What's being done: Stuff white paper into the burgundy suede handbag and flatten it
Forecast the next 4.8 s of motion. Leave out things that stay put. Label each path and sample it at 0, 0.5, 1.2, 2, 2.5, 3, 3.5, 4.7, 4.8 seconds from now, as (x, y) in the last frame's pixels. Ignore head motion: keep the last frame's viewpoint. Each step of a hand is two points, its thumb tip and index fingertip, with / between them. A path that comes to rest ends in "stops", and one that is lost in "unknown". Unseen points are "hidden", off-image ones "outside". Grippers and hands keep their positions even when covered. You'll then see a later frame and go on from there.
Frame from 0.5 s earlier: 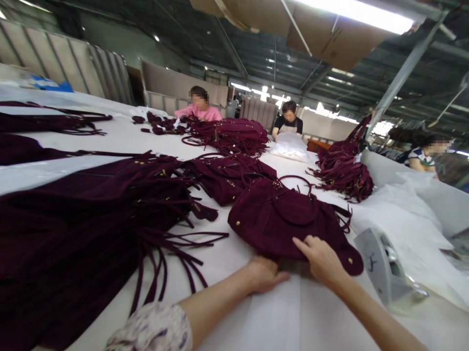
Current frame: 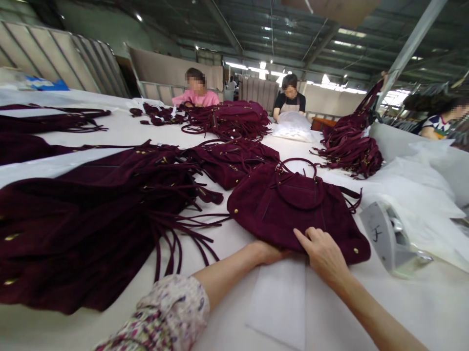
burgundy suede handbag: (297, 214) (296, 220) (294, 222) (294, 205) (280, 206) (276, 206) (292, 205) (294, 199) (300, 199)
right hand: (311, 248)/(295, 233) (304, 264)/(290, 239) (308, 275)/(297, 256) (312, 225)/(311, 226) (290, 181)/(283, 165) (283, 170)/(282, 169) (318, 179)/(320, 179) (314, 157)/(316, 156) (314, 168)/(317, 166)

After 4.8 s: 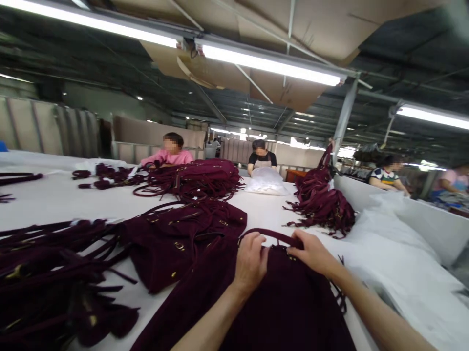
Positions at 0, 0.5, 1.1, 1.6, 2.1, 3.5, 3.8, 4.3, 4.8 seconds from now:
burgundy suede handbag: (275, 307) (285, 298) (290, 293) (286, 299) (269, 307) (257, 306) stops
small white paper strip: hidden hidden hidden (404, 282) (360, 296) (299, 232) (292, 233) (291, 237) (291, 232)
left hand: (264, 246)/(266, 237) (281, 229)/(278, 232) (286, 238)/(282, 242) (287, 237)/(283, 241) (284, 239)/(282, 243) (280, 235)/(284, 238) (278, 232)/(281, 234) (274, 233)/(279, 229) (273, 235)/(280, 233)
right hand: (289, 246)/(292, 242) (342, 235)/(339, 238) (415, 300)/(400, 290) (409, 283)/(414, 294) (339, 283)/(340, 292) (285, 244)/(287, 247) (281, 233)/(285, 245) (277, 233)/(281, 243) (279, 225)/(280, 231)

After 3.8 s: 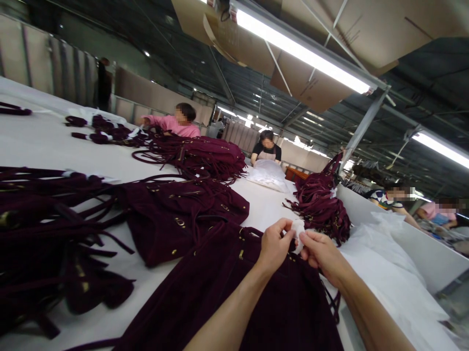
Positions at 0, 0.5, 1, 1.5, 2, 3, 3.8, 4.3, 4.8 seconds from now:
burgundy suede handbag: (267, 302) (268, 304) (266, 303) (262, 306) (264, 310) hidden outside outside outside
long white paper sheet: hidden hidden hidden hidden hidden (265, 231) (275, 263) (265, 300) (288, 304)
small white paper strip: (298, 234) (295, 237) (296, 232) (293, 233) hidden (277, 221) stops
left hand: (293, 231)/(296, 233) (288, 231)/(295, 228) (286, 233)/(294, 232) (287, 231)/(294, 231) (278, 238)/(287, 218) unknown
right hand: (298, 233)/(298, 246) (292, 232)/(294, 242) (297, 224)/(294, 230) (294, 217)/(298, 225) unknown

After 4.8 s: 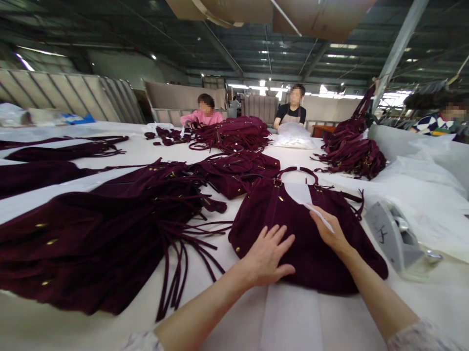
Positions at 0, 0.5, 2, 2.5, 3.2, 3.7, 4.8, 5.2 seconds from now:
burgundy suede handbag: (304, 239) (304, 239) (305, 222) (303, 221) (302, 217) (302, 217) (301, 211) (296, 210)
long white paper sheet: (302, 196) (297, 209) (301, 191) stops
left hand: (292, 268)/(294, 236) (284, 249)/(288, 235) (295, 231)/(290, 219) (294, 228)/(289, 220) (296, 220)/(296, 223) (298, 237)/(294, 240) (316, 230)/(307, 234) (337, 243)/(334, 232)
right hand: (312, 214)/(306, 205) (316, 243)/(303, 228) (319, 235)/(325, 225) (317, 234)/(322, 223) (332, 236)/(335, 228) (351, 249)/(335, 241) (332, 260)/(315, 245) (388, 244)/(389, 228)

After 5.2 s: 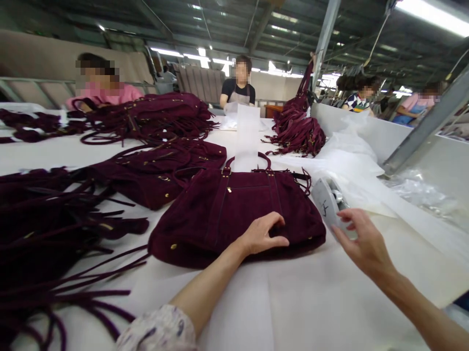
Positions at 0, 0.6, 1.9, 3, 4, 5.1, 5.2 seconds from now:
burgundy suede handbag: (242, 214) (237, 216) (238, 216) (236, 217) (241, 223) (235, 233) (238, 230)
left hand: (286, 242)/(283, 229) (275, 232)/(280, 226) (276, 234)/(292, 220) (281, 246)/(302, 239) (280, 270)/(293, 247) (177, 273)/(167, 262) (186, 259)/(174, 254)
right hand: (329, 230)/(329, 214) (308, 236)/(327, 210) (304, 243)/(320, 221) (335, 248)/(314, 236) (301, 243)/(295, 222) (191, 260)/(183, 244) (196, 251)/(189, 241)

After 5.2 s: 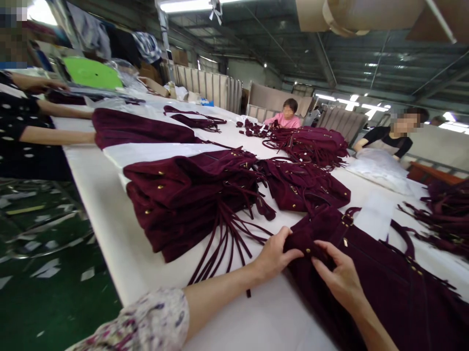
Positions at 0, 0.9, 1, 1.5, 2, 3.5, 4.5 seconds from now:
burgundy suede handbag: (370, 286) (377, 292) (377, 296) (377, 296) (376, 297) (390, 305) (380, 293)
left hand: (304, 257)/(297, 243) (311, 275)/(297, 229) (313, 275)/(298, 228) (288, 252)/(291, 239) (305, 238)/(295, 233) (332, 238)/(343, 230) (423, 283)/(423, 274)
right hand: (316, 260)/(313, 246) (318, 259)/(313, 245) (317, 260)/(312, 247) (308, 276)/(293, 252) (302, 282)/(285, 253) (290, 279)/(281, 274) (334, 298)/(337, 271)

